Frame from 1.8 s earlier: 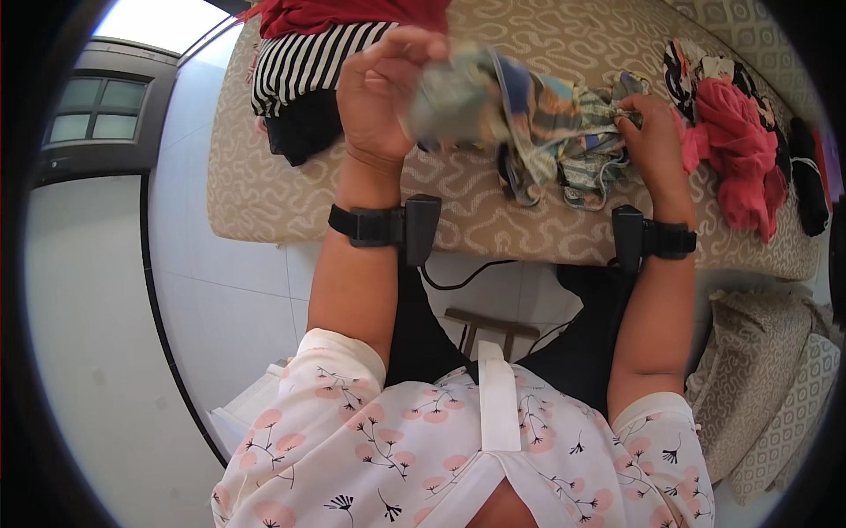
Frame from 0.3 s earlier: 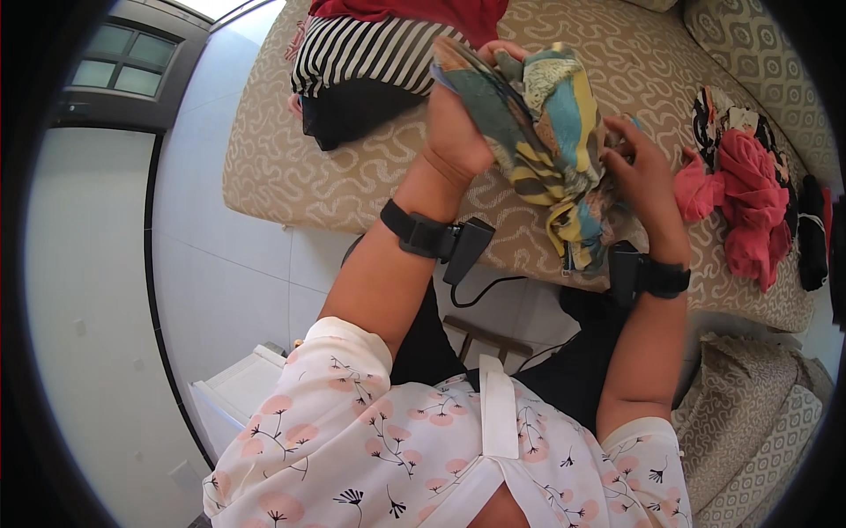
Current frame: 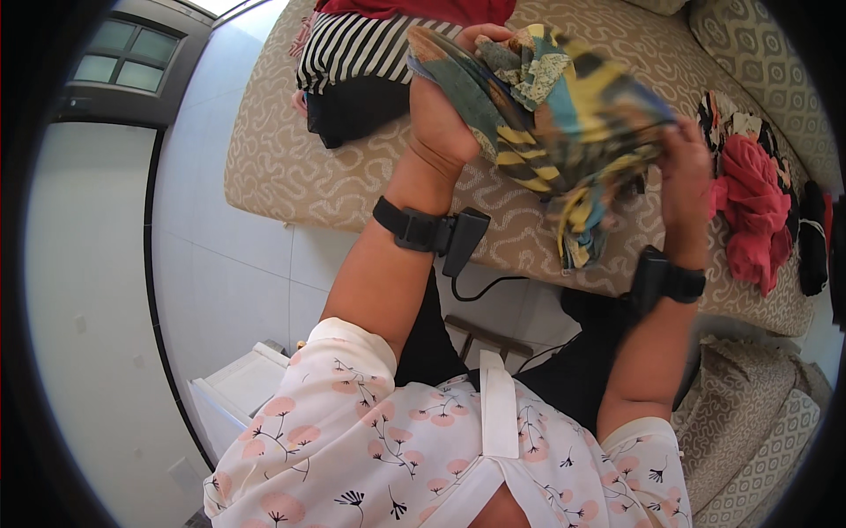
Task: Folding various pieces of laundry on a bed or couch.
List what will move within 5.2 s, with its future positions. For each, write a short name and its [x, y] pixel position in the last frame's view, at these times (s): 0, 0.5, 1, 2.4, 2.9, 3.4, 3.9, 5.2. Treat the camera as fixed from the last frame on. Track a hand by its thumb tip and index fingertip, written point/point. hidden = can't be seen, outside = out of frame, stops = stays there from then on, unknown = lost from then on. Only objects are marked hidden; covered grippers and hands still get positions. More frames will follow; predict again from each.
multicolored patterned garment: [562, 125] [593, 138] [587, 144] [609, 178] [585, 123] [565, 156] [571, 156] [559, 143]
left hand: [427, 32]/[496, 29] [420, 33]/[463, 18] [567, 113]/[572, 97] [609, 140]/[616, 114] [464, 38]/[465, 22] [490, 46]/[498, 38] [551, 135]/[549, 95] [544, 104]/[535, 77]
right hand: [670, 129]/[661, 124] [731, 146]/[734, 138] [617, 159]/[616, 143] [705, 188]/[674, 139] [756, 161]/[753, 153] [692, 137]/[686, 132] [610, 139]/[613, 132] [627, 156]/[631, 139]

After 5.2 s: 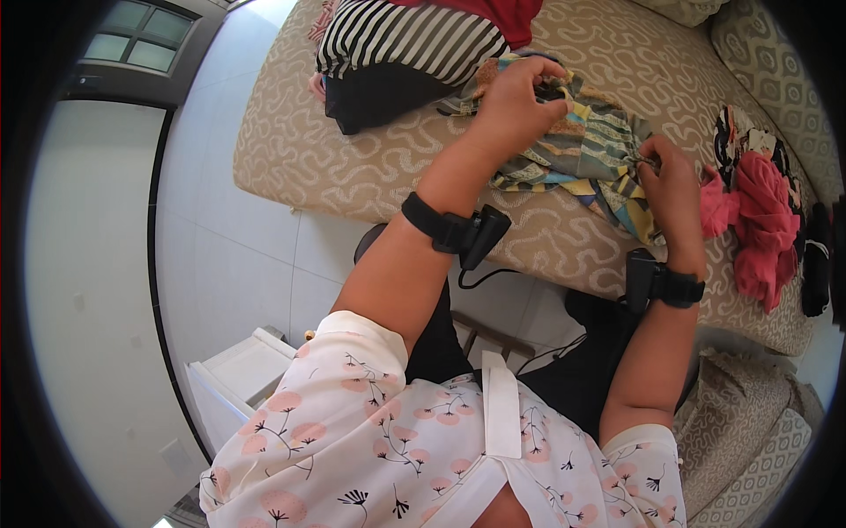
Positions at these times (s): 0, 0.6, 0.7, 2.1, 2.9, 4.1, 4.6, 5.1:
multicolored patterned garment: [582, 145] [614, 174] [613, 167] [620, 150] [591, 139] [605, 167] [562, 133] [557, 145]
left hand: [567, 105]/[559, 77] [567, 93]/[567, 77] [565, 80]/[566, 62] [571, 136]/[577, 89] [477, 23]/[508, 10] [546, 127]/[554, 117] [403, 21]/[425, 3] [435, 23]/[457, 13]
right hand: [644, 163]/[649, 147] [781, 180]/[771, 178] [776, 167]/[765, 163] [674, 147]/[679, 129] [741, 164]/[736, 143] [710, 204]/[694, 203] [648, 171]/[655, 148] [660, 157]/[666, 143]

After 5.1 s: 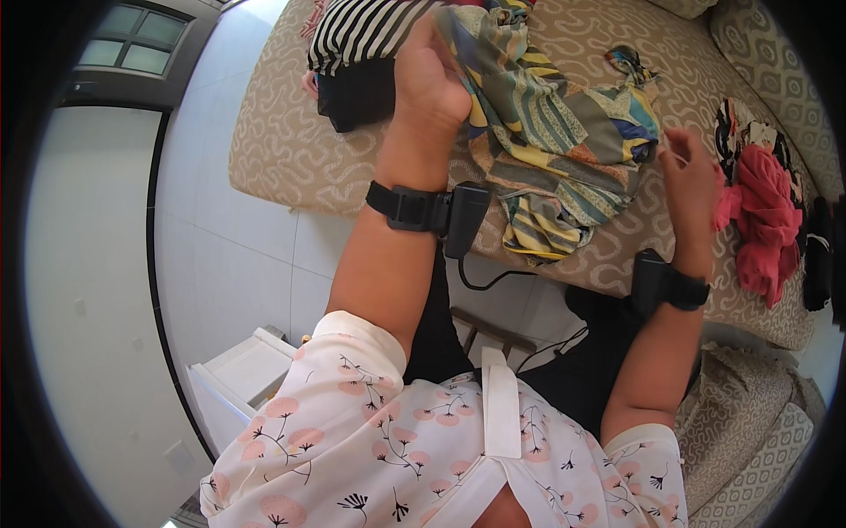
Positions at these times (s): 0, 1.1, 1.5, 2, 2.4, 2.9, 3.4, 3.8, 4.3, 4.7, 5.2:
multicolored patterned garment: [555, 139] [560, 138] [570, 162] [571, 172] [579, 184] [582, 136] [588, 136] [604, 130] [575, 127] [593, 129] [551, 127]
left hand: [428, 16]/[450, 5] [431, 8]/outside [557, 78]/[556, 72] [568, 122]/[574, 74] [555, 98]/[552, 91] [525, 40]/[518, 17] [542, 120]/[540, 89] [543, 106]/[521, 91] [529, 70]/[546, 64] [492, 15]/[570, 30] [482, 67]/[530, 61]
right hand: [660, 150]/[667, 136] [793, 222]/[787, 186] [665, 138]/[667, 127] [614, 166]/[613, 149] [657, 266]/[635, 243] [736, 146]/[732, 129] [638, 165]/[636, 152] [706, 135]/[702, 130] [730, 146]/[726, 138] [679, 130]/[681, 121] [624, 160]/[620, 137]

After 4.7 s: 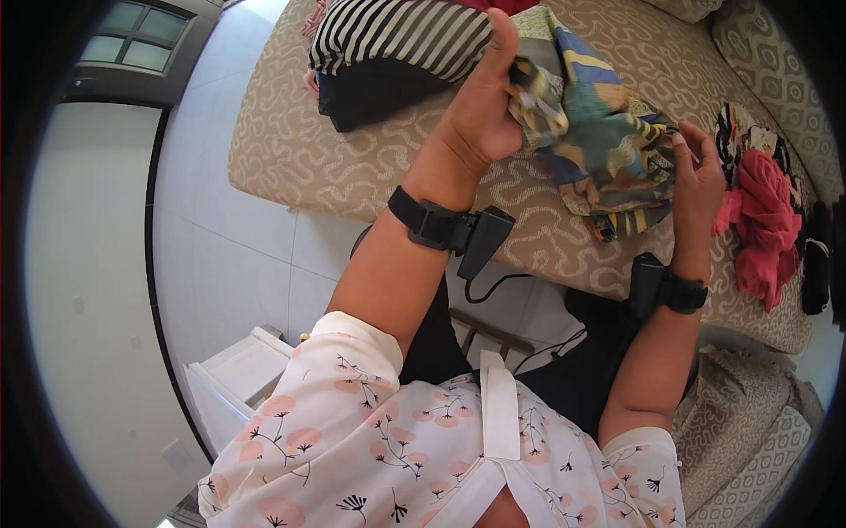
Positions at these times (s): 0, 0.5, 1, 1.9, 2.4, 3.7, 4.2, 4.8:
multicolored patterned garment: [595, 132] [554, 129] [599, 135] [594, 153] [594, 168] [573, 115] [594, 136] [601, 154]
left hand: [497, 17]/[574, 34] [487, 69]/[534, 63] [528, 50]/[518, 35] [489, 46]/[484, 21] [551, 96]/[553, 66] [460, 6]/outside [498, 23]/[541, 26] [569, 97]/[572, 69]
right hand: [680, 135]/[683, 126] [625, 163]/[621, 140] [750, 155]/[753, 139] [668, 195]/[657, 187] [640, 175]/[645, 158] [667, 142]/[667, 119] [721, 162]/[710, 136] [658, 151]/[663, 131]

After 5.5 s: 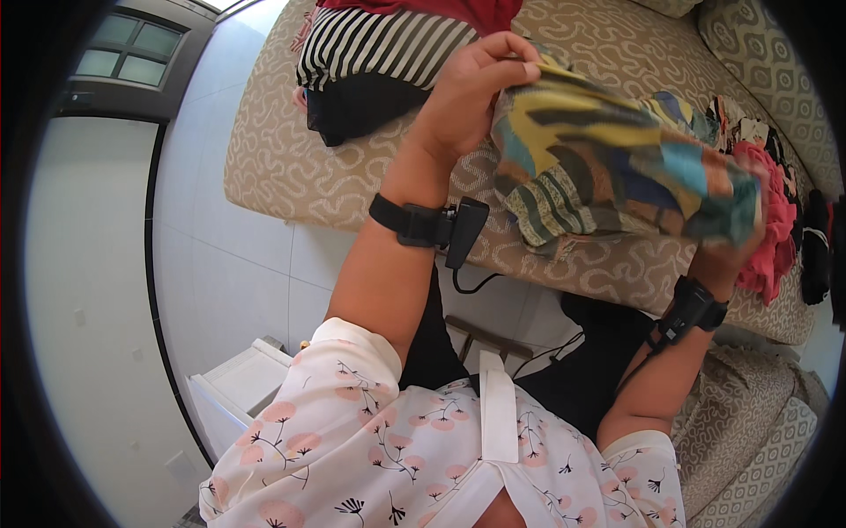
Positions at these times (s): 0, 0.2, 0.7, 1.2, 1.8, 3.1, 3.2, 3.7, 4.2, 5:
multicolored patterned garment: [615, 165] [612, 174] [592, 170] [606, 169] [602, 170] [597, 141] [597, 140] [582, 158] [519, 119] [568, 151]
left hand: [529, 59]/[536, 59] [544, 74]/[551, 85] [556, 144]/[559, 124] [546, 58]/[554, 51] [581, 141]/[584, 129] [471, 26]/[461, 10] [494, 38]/[483, 19] [571, 96]/[578, 77] [460, 54]/[496, 40] [530, 62]/[529, 48]
right hand: [757, 176]/[742, 164] [785, 198]/[769, 191] [635, 178]/[636, 163] [740, 153]/[736, 140] [627, 171]/[632, 159] [651, 160]/[660, 145] [638, 167]/[643, 151] [633, 237]/[610, 209] [548, 173]/[544, 150] [651, 160]/[653, 144]

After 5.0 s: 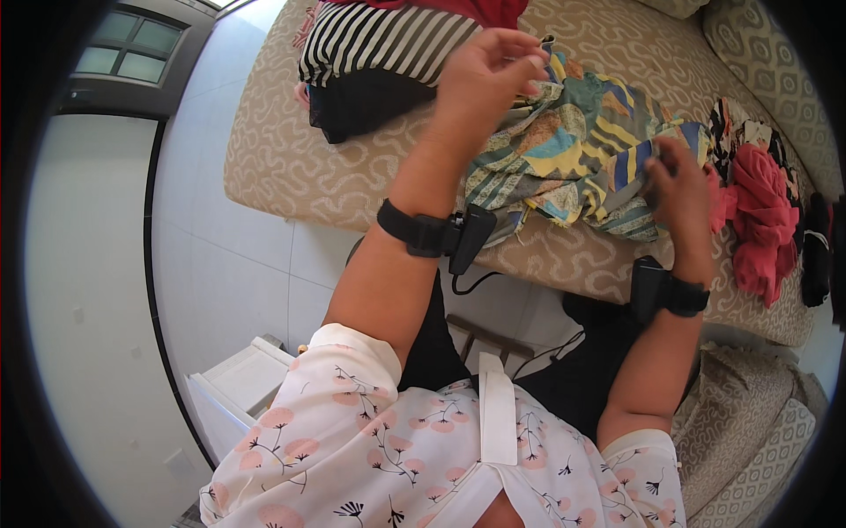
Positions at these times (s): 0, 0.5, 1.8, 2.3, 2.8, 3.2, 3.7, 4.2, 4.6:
multicolored patterned garment: [575, 152] [603, 149] [545, 111] [546, 106] [581, 114] [591, 112] [648, 169] [608, 144] [597, 162]
left hand: [538, 62]/[537, 48] [585, 136]/[583, 98] [426, 16]/[441, 9] [443, 16]/[453, 8] [517, 52]/[510, 28] [550, 121]/[551, 87] [566, 145]/[579, 101] [562, 157]/[561, 147] [574, 125]/[572, 103]
right hand: [656, 162]/[657, 146] [707, 173]/[699, 139] [617, 159]/[620, 150] [649, 152]/[640, 142] [636, 151]/[641, 129] [627, 146]/[633, 130] [802, 236]/[786, 193] [647, 155]/[657, 135] [645, 149]/[642, 124]

